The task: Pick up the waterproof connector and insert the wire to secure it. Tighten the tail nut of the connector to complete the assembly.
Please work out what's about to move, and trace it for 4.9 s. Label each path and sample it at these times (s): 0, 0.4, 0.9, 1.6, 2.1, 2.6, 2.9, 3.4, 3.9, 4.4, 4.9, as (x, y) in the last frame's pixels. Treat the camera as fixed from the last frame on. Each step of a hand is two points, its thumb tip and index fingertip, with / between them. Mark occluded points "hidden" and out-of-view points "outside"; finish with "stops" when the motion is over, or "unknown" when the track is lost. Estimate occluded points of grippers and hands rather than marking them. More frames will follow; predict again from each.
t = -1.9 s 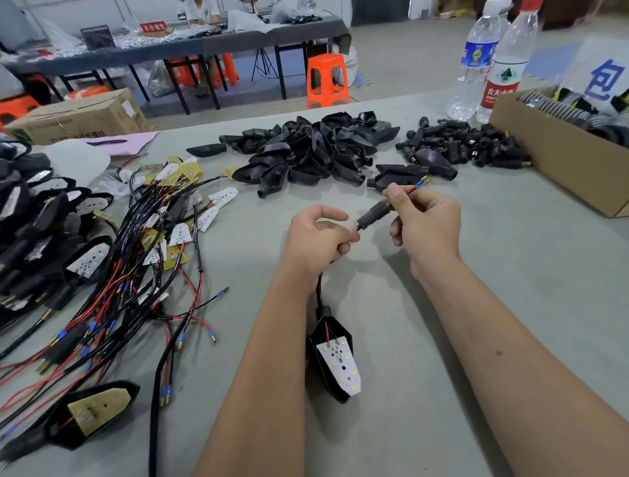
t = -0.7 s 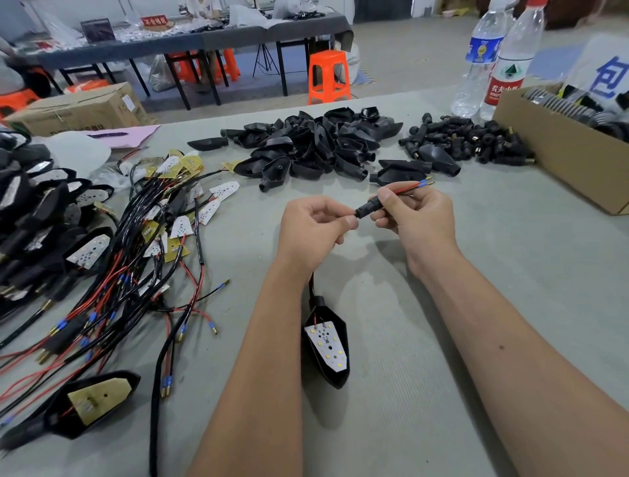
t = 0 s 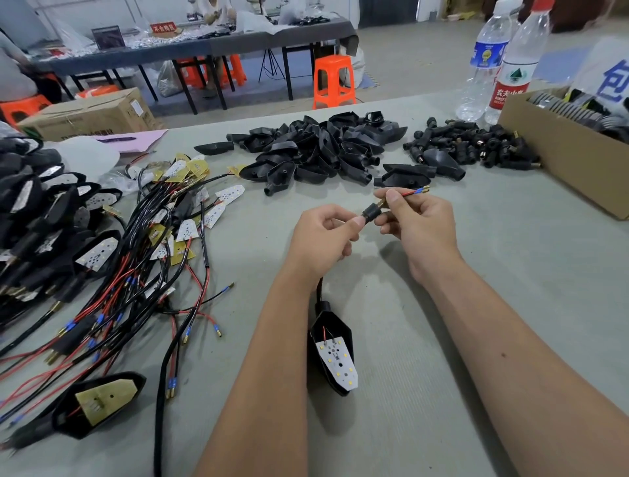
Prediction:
black mirror light assembly with cable: (333, 352) (335, 345) (313, 313) (314, 311) (315, 291) (319, 289) (319, 279) (323, 257) (325, 239) (321, 226) (320, 221)
left hand: (358, 220)/(359, 226) (357, 228)/(358, 233) (331, 232)/(337, 229) (347, 221)/(343, 218) (346, 232)/(347, 235) (355, 230)/(357, 233) (356, 234)/(357, 242) (340, 231)/(338, 228) (346, 227)/(336, 221) (350, 239)/(330, 211) (332, 217)/(333, 212)
right hand: (393, 195)/(379, 197) (432, 190)/(416, 188) (396, 192)/(396, 190) (388, 189)/(375, 200) (385, 190)/(374, 203) (383, 190)/(371, 203) (406, 185)/(391, 199) (399, 183)/(390, 190) (376, 196)/(367, 203) (375, 209)/(368, 193) (374, 202)/(372, 197)

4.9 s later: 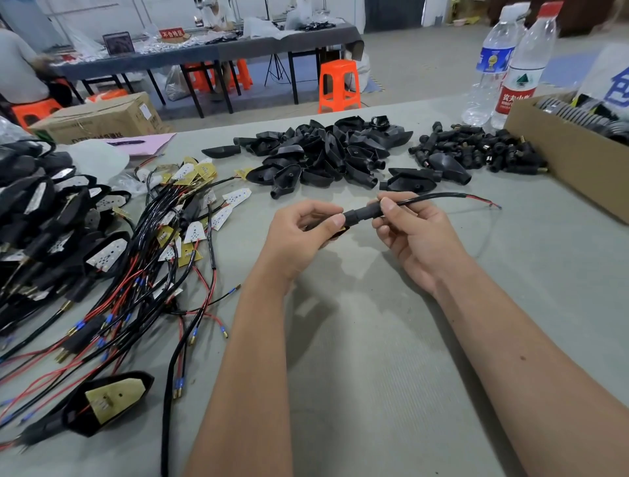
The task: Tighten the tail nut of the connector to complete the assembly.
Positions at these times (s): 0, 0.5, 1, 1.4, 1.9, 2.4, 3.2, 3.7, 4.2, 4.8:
black mirror light assembly with cable: (326, 224) (338, 235) (342, 221) (351, 214) (347, 208) (352, 212) (344, 209) (349, 210) (340, 206) (309, 208)
black waterproof connector: (368, 211) (366, 217) (374, 206) (385, 205) (385, 200) (393, 203) (384, 203) (389, 205) (382, 203) (343, 201)
left hand: (338, 220)/(339, 215) (342, 215)/(343, 214) (351, 226)/(336, 206) (338, 220)/(336, 213) (332, 202)/(327, 211) (337, 215)/(332, 223) (332, 211)/(326, 216) (336, 208)/(329, 214) (326, 203)/(324, 203) (288, 205)/(294, 203)
right hand: (380, 205)/(378, 200) (373, 206)/(374, 206) (381, 196)/(380, 197) (394, 195)/(395, 195) (399, 191)/(393, 191) (420, 187)/(402, 194) (407, 187)/(409, 199) (401, 187)/(405, 198) (397, 189)/(397, 201) (357, 218)/(362, 196)

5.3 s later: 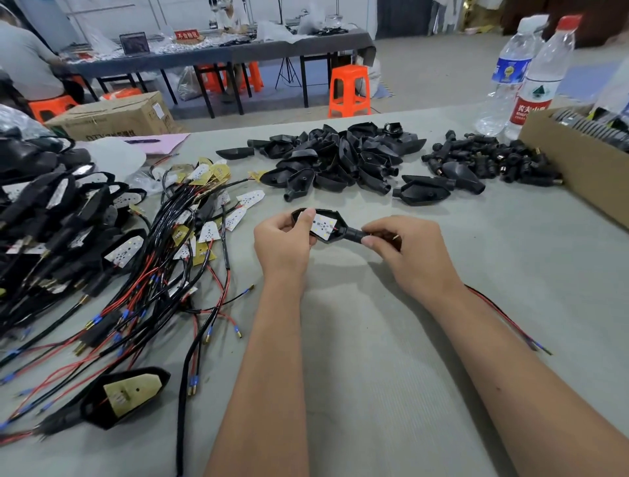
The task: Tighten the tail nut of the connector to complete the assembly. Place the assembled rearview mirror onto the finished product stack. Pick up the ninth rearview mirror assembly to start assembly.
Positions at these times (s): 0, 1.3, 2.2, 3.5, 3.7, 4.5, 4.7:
black mirror light assembly with cable: (321, 224) (60, 216) (67, 213) hidden hidden hidden hidden
black waterproof connector: (356, 235) (29, 251) (39, 242) hidden hidden hidden hidden
white LED board with cable: (208, 232) (208, 232) (218, 216) (444, 166) (461, 173) (468, 204) (491, 209)
black plastic housing shell: hidden hidden (392, 198) (435, 195) (391, 185) (346, 242) (348, 242)
left hand: (308, 211)/(312, 219) (28, 296)/(24, 297) (176, 261)/(184, 263) (426, 204)/(422, 197) (398, 198)/(375, 197) (359, 263)/(345, 226) (360, 265)/(348, 228)
right hand: (366, 238)/(364, 230) (97, 237)/(99, 226) (212, 247)/(218, 236) (481, 184)/(473, 220) (476, 177)/(437, 212) (369, 228)/(377, 226) (366, 236)/(374, 232)

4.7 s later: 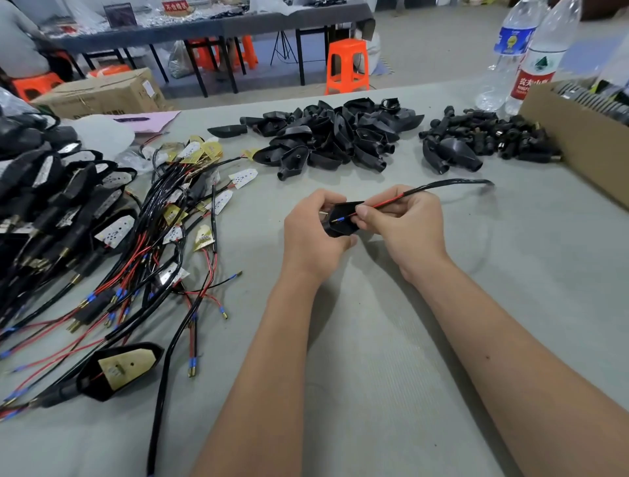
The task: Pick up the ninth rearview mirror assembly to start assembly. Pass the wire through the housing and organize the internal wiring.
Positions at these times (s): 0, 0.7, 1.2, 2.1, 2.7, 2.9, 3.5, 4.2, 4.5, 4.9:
white LED board with cable: (486, 184) (500, 192) (494, 198) (472, 180) (410, 183) (401, 190) (372, 203) (368, 210) (369, 204) (371, 201)
black plastic housing shell: (341, 218) (360, 216) (359, 205) (432, 177) (401, 192) (388, 199) (364, 207) (363, 209) (371, 201) (374, 200)
left hand: (354, 243)/(342, 205) (341, 222)/(330, 222) (323, 206)/(316, 203) (276, 204)/(267, 205) (320, 197)/(310, 187) (376, 229)/(371, 215) (345, 219)/(344, 209) (347, 226)/(347, 211) (349, 223)/(347, 204) (346, 221)/(347, 200)
right hand: (360, 213)/(367, 209) (376, 190)/(364, 211) (369, 183)/(373, 181) (420, 174)/(431, 183) (409, 166)/(397, 179) (396, 173)/(382, 184) (381, 190)/(387, 190) (377, 201)/(382, 201) (380, 198)/(396, 180) (383, 188)/(373, 196)

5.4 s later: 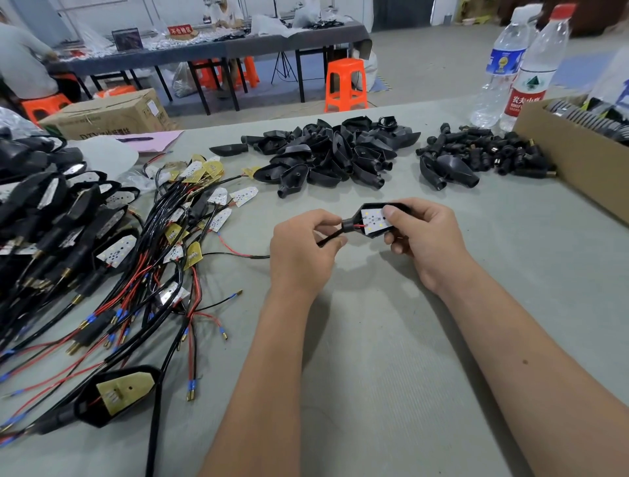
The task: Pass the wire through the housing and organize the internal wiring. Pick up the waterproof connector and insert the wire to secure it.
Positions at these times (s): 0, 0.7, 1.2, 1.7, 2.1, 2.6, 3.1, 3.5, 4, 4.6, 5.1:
white LED board with cable: (375, 219) (411, 206) (399, 224) (371, 260) (339, 304) (370, 327) (427, 339) (407, 367) (425, 386) (428, 390) (428, 393)
black plastic housing shell: (377, 218) (414, 207) (400, 224) (370, 262) (337, 303) (360, 319) (419, 333) (405, 365) (423, 380) stops
black waterproof connector: hidden hidden hidden hidden hidden hidden hidden hidden (520, 165) (380, 205) (374, 210)
left hand: (344, 237)/(340, 222) (255, 205)/(258, 208) (222, 200)/(234, 195) (162, 223)/(184, 220) (139, 246)/(146, 232) (205, 221)/(216, 214) (290, 212)/(304, 207) (422, 184)/(439, 192) (414, 203)/(420, 205) (348, 223)/(354, 221) (352, 226)/(354, 233)
right hand: (384, 213)/(380, 211) (419, 198)/(427, 199) (405, 218)/(410, 214) (375, 257)/(383, 257) (306, 287)/(347, 284) (247, 292)/(262, 293) (390, 208)/(396, 216) (502, 189)/(504, 166) (524, 161)/(517, 150) (390, 197)/(385, 197) (386, 206)/(380, 194)

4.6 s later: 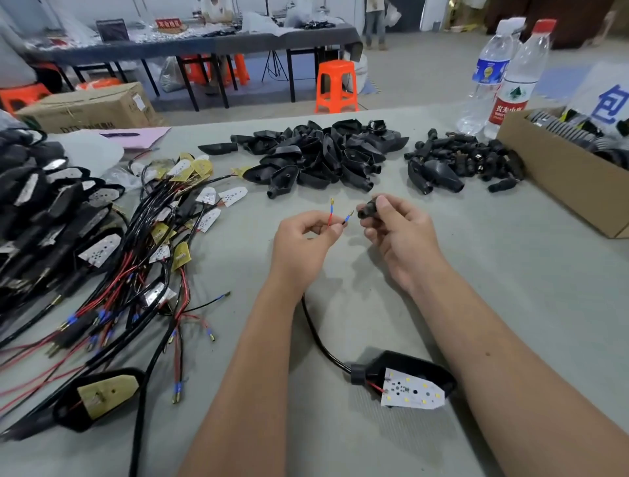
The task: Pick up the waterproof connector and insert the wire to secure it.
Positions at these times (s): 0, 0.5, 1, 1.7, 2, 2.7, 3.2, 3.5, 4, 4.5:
white LED board with cable: (412, 390) (412, 393) (410, 394) (413, 401) (410, 406) (416, 409) (416, 406) (419, 408) (420, 422) (419, 413)
black plastic housing shell: (408, 380) (409, 381) (408, 382) (412, 390) (413, 395) (413, 395) (416, 403) (417, 402) (418, 415) (416, 411)
black waterproof connector: (369, 208) (363, 213) (355, 214) (358, 211) (384, 203) (360, 209) (346, 225) (350, 227) (370, 217) (372, 216)
left hand: (337, 226)/(343, 224) (341, 229)/(342, 236) (333, 228)/(333, 226) (338, 227)/(333, 224) (336, 236)/(331, 226) (339, 231)/(336, 224) (333, 229)/(322, 216) (318, 217)/(311, 204) (337, 229)/(345, 225) (350, 219)/(354, 223)
right hand: (379, 201)/(374, 201) (375, 210)/(369, 198) (365, 212)/(362, 200) (362, 212)/(365, 197) (386, 204)/(392, 191) (361, 210)/(362, 191) (351, 217)/(344, 212) (365, 207)/(344, 216) (388, 201)/(365, 209) (391, 198)/(369, 204)

